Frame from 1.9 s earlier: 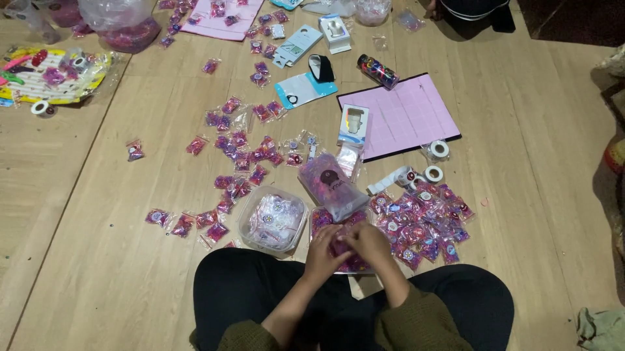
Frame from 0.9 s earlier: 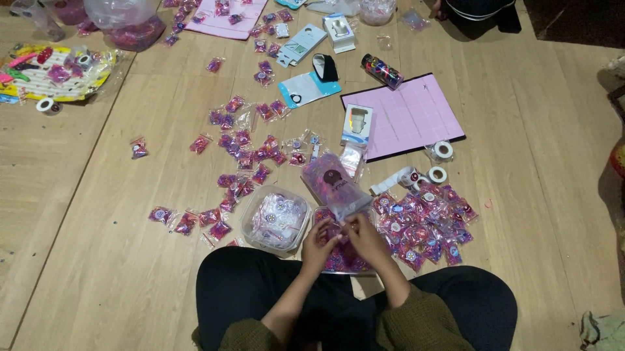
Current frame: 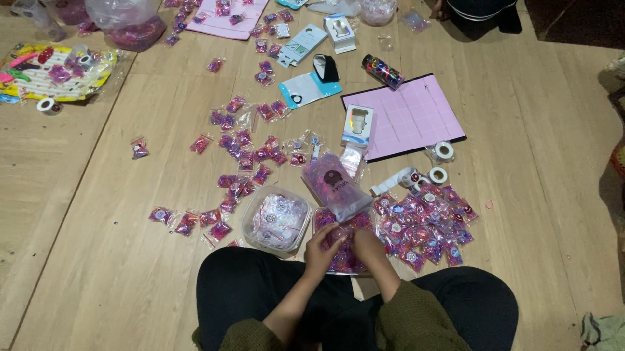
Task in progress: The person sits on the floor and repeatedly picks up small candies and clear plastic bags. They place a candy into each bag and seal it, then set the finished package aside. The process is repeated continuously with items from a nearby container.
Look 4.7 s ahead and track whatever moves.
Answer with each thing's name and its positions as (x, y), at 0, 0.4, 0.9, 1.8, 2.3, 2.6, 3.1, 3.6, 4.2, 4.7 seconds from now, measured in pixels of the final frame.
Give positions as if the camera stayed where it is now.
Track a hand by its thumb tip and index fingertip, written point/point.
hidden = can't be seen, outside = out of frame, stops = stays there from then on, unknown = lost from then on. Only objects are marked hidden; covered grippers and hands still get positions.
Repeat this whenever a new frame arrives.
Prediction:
left hand: (344, 240)/(339, 224) (348, 246)/(341, 226) (345, 252)/(345, 232) (345, 245)/(331, 221) (331, 236)/(332, 219) (333, 232)/(332, 219) (348, 244)/(336, 225) (340, 236)/(331, 223) (357, 256)/(348, 233) (352, 252)/(347, 232)
right hand: (352, 252)/(353, 240) (354, 231)/(354, 227) (346, 242)/(343, 240) (343, 232)/(342, 234) (344, 236)/(344, 235) (346, 239)/(345, 235) (346, 236)/(347, 240) (346, 231)/(347, 228) (347, 240)/(348, 246) (342, 240)/(340, 242)

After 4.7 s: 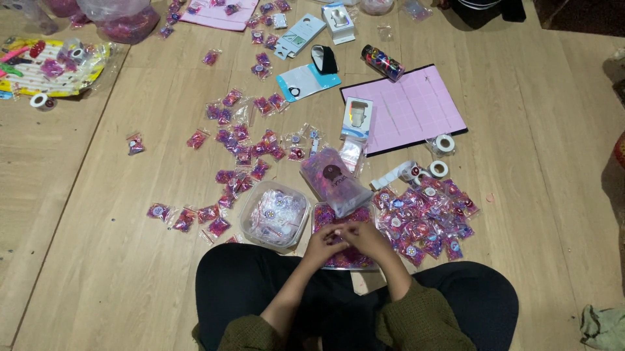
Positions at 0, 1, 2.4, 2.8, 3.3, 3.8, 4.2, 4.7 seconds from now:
small clear zip bag of pink and purple pieces: (337, 237) (327, 231) (335, 235) (335, 234) (336, 240) (332, 238) (336, 228) (336, 224)
left hand: (351, 246)/(346, 225) (340, 231)/(330, 216) (347, 244)/(340, 223) (348, 241)/(338, 219) (349, 249)/(346, 225) (342, 242)/(340, 221) (348, 236)/(333, 212) (347, 234)/(337, 214)
right hand: (341, 234)/(339, 236) (347, 248)/(347, 242) (344, 233)/(344, 225) (347, 232)/(346, 226) (347, 236)/(344, 232) (337, 235)/(336, 233) (346, 227)/(345, 226) (348, 227)/(347, 224)

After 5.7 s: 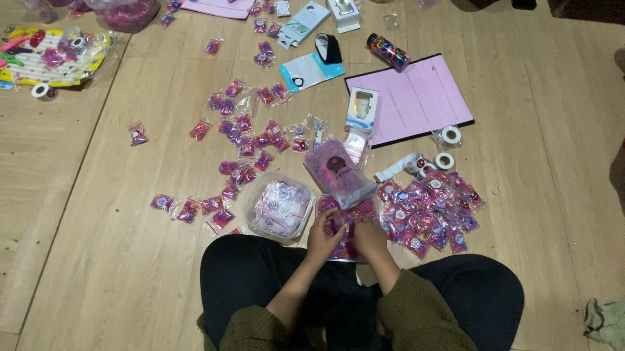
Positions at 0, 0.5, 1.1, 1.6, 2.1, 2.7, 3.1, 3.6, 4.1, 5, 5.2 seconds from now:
left hand: (347, 228)/(337, 209) (347, 227)/(338, 211) (350, 229)/(339, 212) (350, 235)/(343, 213) (350, 238)/(346, 215) (351, 238)/(348, 217) (346, 237)/(343, 214) stops
right hand: (353, 238)/(356, 225) (354, 235)/(352, 237) (355, 217)/(354, 213) (349, 223)/(347, 217) (352, 229)/(349, 220) (349, 226)/(351, 224) (340, 225)/(345, 228) (349, 221)/(349, 217) (348, 223)/(347, 222) (350, 222)/(351, 219) (350, 224)/(352, 218)

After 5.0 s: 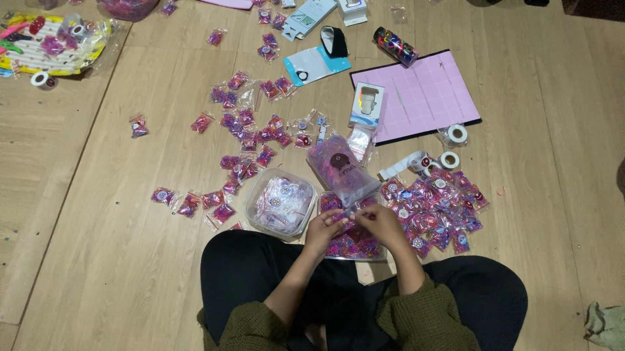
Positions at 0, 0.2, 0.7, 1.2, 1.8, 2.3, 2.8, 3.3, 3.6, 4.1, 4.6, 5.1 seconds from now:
small clear zip bag of pink and purple pieces: (346, 218) (346, 217) (345, 221) (345, 226) (345, 223) (344, 224) (347, 224) (347, 229) (344, 227) (367, 193) (366, 196) (356, 213)
left hand: (347, 221)/(342, 210) (347, 221)/(342, 210) (354, 230)/(347, 207) (356, 237)/(348, 209) (358, 232)/(346, 209) (357, 231)/(346, 210) (357, 236)/(349, 210) (357, 239)/(353, 215) (355, 235)/(348, 212) (347, 218)/(328, 196) (347, 216)/(348, 204) (346, 214)/(345, 204)
right hand: (353, 220)/(354, 217) (353, 222)/(355, 215) (355, 219)/(356, 218) (350, 228)/(353, 225) (361, 234)/(365, 235) (360, 235)/(359, 239) (363, 219)/(360, 215) (356, 229)/(354, 224) (353, 219)/(351, 217) (385, 194)/(382, 192) (384, 196)/(389, 187) (363, 207)/(362, 200)

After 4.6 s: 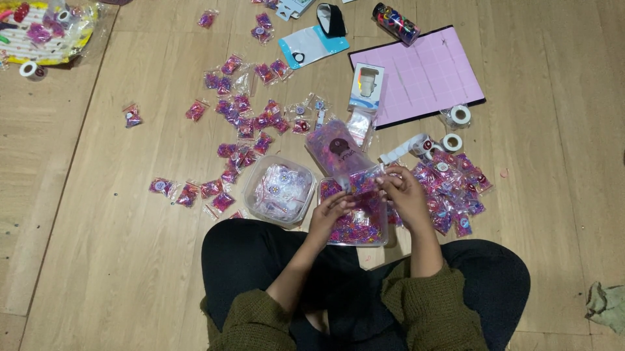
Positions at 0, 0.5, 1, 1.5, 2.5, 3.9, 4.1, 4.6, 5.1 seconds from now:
small clear zip bag of pink and purple pieces: (364, 182) (354, 200) (347, 201) (346, 201) (345, 212) stops
left hand: (345, 204)/(346, 191) (343, 201)/(343, 192) (339, 201)/(337, 194) (345, 204)/(342, 194) (356, 224)/(349, 198) (354, 221)/(348, 196) (352, 222)/(349, 198) (353, 222)/(350, 199) (348, 220)/(346, 198)
right hand: (382, 182)/(388, 173) (361, 194)/(359, 187) (358, 201)/(359, 192) (358, 201)/(358, 193) (348, 214)/(349, 211) (357, 203)/(353, 200) (351, 210)/(347, 206) (353, 209)/(348, 206) (347, 210)/(345, 209)

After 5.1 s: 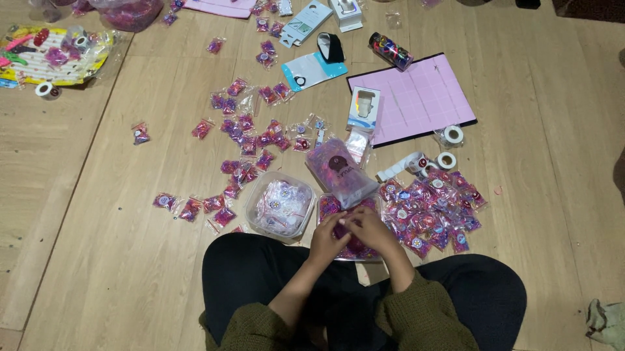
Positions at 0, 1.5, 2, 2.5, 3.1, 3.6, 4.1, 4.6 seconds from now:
small clear zip bag of pink and purple pieces: (342, 228) (347, 227) (347, 227) (344, 222) (373, 188) (410, 187) (432, 187) (445, 202)
left hand: (349, 234)/(347, 213) (350, 227)/(346, 215) (351, 229)/(345, 217) (349, 224)/(344, 217) (329, 211)/(336, 206) (330, 212)/(337, 207) (329, 211)/(335, 206) (309, 209)/(311, 200)
right hand: (347, 224)/(346, 224) (352, 224)/(350, 222) (352, 225)/(352, 221) (352, 221)/(353, 212) (389, 188)/(391, 183) (410, 188)/(415, 186) (432, 195)/(437, 192) (448, 199)/(458, 195)

